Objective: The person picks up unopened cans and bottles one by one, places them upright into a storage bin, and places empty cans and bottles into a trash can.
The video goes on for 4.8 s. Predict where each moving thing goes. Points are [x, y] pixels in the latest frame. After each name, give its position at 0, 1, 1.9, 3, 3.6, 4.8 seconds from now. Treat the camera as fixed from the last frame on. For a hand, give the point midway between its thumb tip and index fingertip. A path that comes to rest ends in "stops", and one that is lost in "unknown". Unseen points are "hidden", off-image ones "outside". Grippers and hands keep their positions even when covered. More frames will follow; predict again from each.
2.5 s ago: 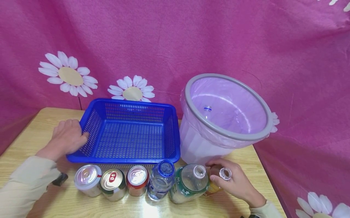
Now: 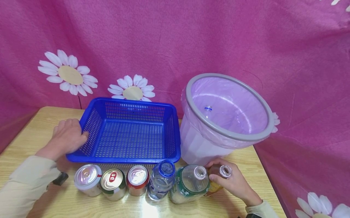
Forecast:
clear plastic bottle with red and yellow label: [218, 177] [221, 176] [226, 175] [232, 175] [234, 176] [240, 179]
right hand: [209, 169] [213, 168] [219, 167] [225, 170] [225, 173] [232, 176]

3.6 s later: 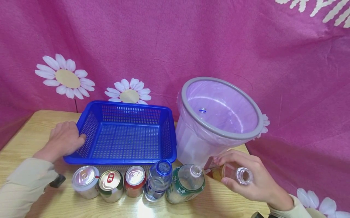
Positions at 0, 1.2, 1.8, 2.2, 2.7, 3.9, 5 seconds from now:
clear plastic bottle with red and yellow label: [227, 173] [232, 174] [235, 175] [236, 174] [236, 174] [238, 175] [241, 174]
right hand: [219, 170] [225, 171] [227, 173] [229, 176] [230, 176] [233, 178] [241, 179]

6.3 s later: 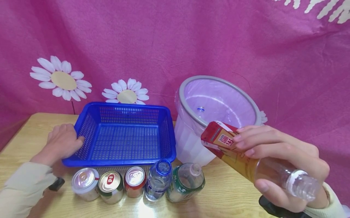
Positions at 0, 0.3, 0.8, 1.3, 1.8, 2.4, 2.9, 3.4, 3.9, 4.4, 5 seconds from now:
clear plastic bottle with red and yellow label: [253, 162] [259, 160] [264, 152] [265, 141] [263, 132] [257, 122] [250, 116] [245, 111] [238, 111] [234, 113] [231, 114]
right hand: [257, 168] [263, 164] [270, 157] [273, 141] [266, 127] [261, 119] [249, 110] [241, 105] [232, 104] [228, 108] [224, 110]

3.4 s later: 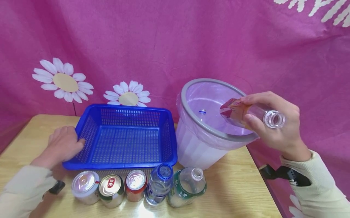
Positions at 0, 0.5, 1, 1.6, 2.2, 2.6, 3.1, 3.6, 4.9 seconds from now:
clear plastic bottle with red and yellow label: [249, 114] [241, 114] [237, 116] [234, 117] [231, 119] [230, 119] [229, 119] [228, 119] hidden
right hand: [244, 107] [235, 107] [230, 111] [226, 113] [224, 116] [223, 116] [222, 116] [220, 116] [219, 115]

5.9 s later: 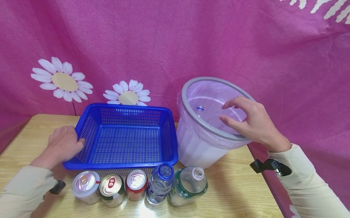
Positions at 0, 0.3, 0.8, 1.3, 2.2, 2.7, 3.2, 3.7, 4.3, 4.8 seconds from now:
right hand: [224, 114] [225, 115] [225, 119] [224, 124] [221, 139] [217, 150] [212, 158] [204, 165] [197, 170] [193, 172]

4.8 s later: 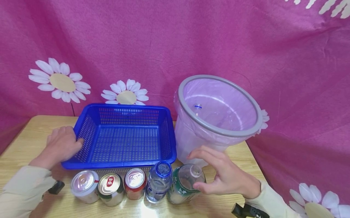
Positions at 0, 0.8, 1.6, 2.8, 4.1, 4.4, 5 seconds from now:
clear plastic bottle with green label: [186, 183] [186, 183] [185, 183] [185, 183] [189, 181] [190, 178] [194, 178]
right hand: [191, 169] [189, 168] [185, 171] [182, 173] [187, 171] [188, 170] [192, 169]

